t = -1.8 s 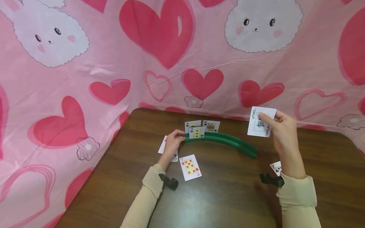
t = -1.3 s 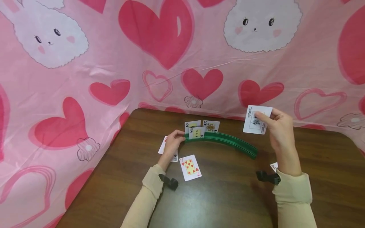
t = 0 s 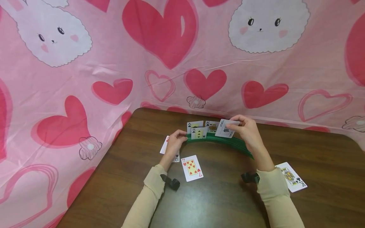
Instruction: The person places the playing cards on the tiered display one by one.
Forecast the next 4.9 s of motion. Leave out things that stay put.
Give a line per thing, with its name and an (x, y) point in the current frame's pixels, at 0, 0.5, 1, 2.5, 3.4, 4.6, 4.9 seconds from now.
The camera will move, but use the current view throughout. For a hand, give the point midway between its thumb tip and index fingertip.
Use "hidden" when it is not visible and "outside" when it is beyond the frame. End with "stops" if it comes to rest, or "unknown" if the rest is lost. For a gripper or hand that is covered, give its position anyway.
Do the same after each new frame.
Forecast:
joker playing card: (227, 129) (222, 131) (219, 133) (217, 133) stops
right hand: (228, 123) (224, 127) (220, 129) (218, 130) stops

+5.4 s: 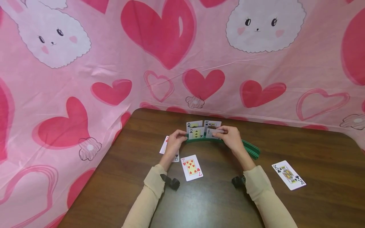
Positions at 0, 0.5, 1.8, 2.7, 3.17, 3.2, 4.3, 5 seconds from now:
seven of hearts card: (192, 168) (192, 168) (192, 168) (191, 168) (193, 169) (193, 169) (208, 162) (218, 140)
right hand: (215, 132) (222, 129) (196, 149) (188, 161) (187, 167) (187, 167) (205, 157) (220, 133)

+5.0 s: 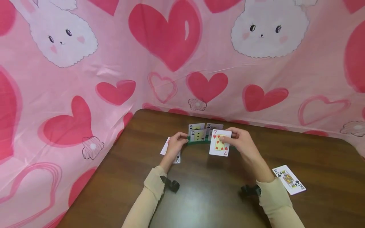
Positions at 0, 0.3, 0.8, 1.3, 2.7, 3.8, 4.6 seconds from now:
seven of hearts card: (220, 142) (237, 132) (245, 127) (248, 125) (241, 128) (238, 131) (236, 132)
right hand: (222, 136) (239, 126) (250, 118) (254, 117) (246, 123) (241, 126) (238, 128)

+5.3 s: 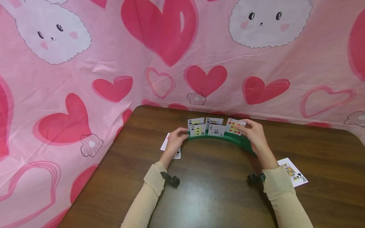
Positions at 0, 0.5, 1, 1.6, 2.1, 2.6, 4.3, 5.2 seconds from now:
king of clubs card: (291, 172) (291, 172) (291, 172) (291, 172) (291, 172) (291, 172) hidden (284, 151)
right hand: (236, 124) (237, 124) (237, 127) (238, 128) (242, 126) (277, 143) unknown

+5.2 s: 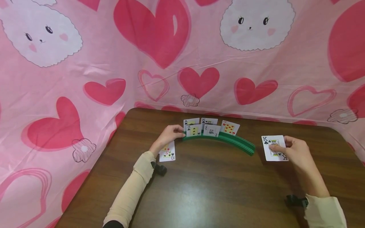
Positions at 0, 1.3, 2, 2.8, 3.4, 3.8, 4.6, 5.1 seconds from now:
king of clubs card: (275, 148) (270, 135) (263, 130) (253, 133) (250, 135) stops
right hand: (275, 145) (273, 130) (266, 126) (256, 130) (252, 132) (253, 129) (188, 161) (166, 170)

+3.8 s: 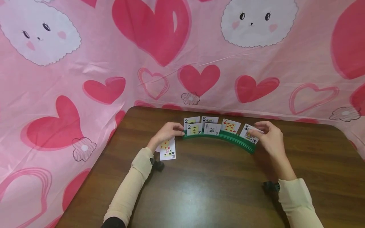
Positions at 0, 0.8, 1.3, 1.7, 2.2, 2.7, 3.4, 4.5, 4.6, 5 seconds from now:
five of diamonds card: (165, 144) (165, 144) (165, 144) (178, 149) (216, 153) (228, 157) (227, 155) (242, 121) stops
ten of spades card: (168, 152) (168, 152) (167, 153) (181, 159) (216, 163) (233, 168) (232, 165) stops
right hand: (254, 127) (189, 160) (167, 169) (181, 177) (219, 175) (231, 156) (229, 153) (248, 117) stops

